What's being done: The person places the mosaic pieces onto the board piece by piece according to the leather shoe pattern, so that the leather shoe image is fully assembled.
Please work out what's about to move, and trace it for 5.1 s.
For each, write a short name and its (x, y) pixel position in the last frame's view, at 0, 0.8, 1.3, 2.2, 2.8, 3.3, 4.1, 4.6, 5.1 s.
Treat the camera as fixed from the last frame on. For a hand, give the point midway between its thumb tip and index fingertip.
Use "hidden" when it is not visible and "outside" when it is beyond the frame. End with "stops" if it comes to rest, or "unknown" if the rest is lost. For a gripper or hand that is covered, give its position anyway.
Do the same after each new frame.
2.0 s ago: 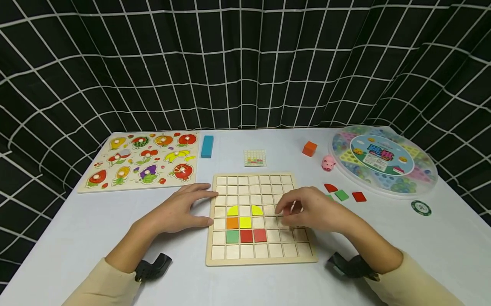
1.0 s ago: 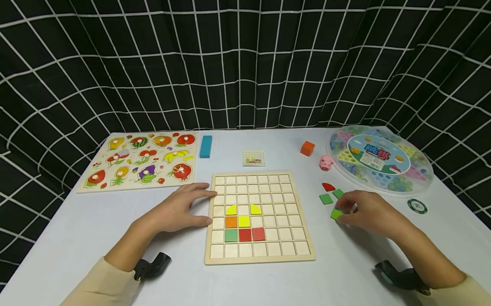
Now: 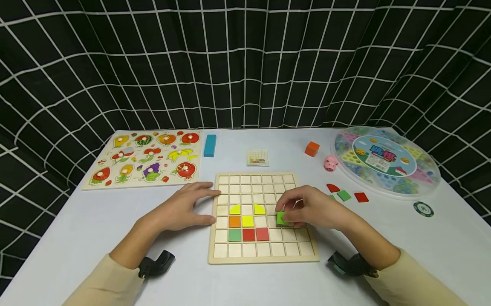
light green square tile: (282, 218) (275, 228) (276, 234) stops
green square tile: (331, 197) (331, 197) (331, 197) (331, 197) (330, 201) (325, 205) (290, 232) stops
right hand: (285, 217) (279, 226) (277, 232) (320, 205) (333, 204) (327, 205) (291, 231) (296, 225) (337, 200)

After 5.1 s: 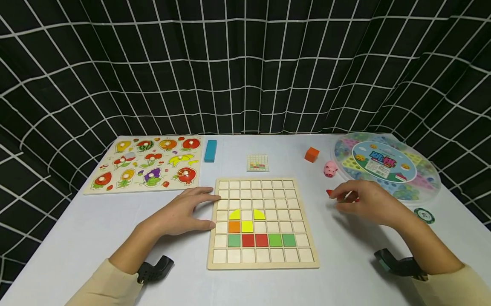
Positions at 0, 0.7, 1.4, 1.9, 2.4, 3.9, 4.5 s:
green square tile: (343, 201) (343, 201) (305, 198) (262, 219) (260, 227) stops
right hand: (337, 205) (348, 204) (308, 196) (265, 216) (263, 224) (321, 204) (362, 202)

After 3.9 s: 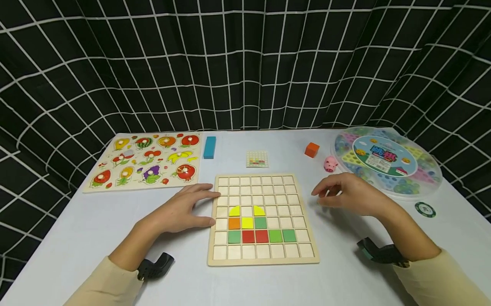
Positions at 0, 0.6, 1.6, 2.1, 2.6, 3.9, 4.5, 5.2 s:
red square tile: hidden (361, 198) (314, 202) (279, 217) (273, 222) stops
red quarter-circle tile: (331, 188) (331, 188) (331, 188) (331, 188) (331, 188) (331, 188) (332, 190) (306, 197)
right hand: (321, 200) (363, 198) (317, 201) (282, 215) (273, 221) (333, 188) (336, 192) (309, 197)

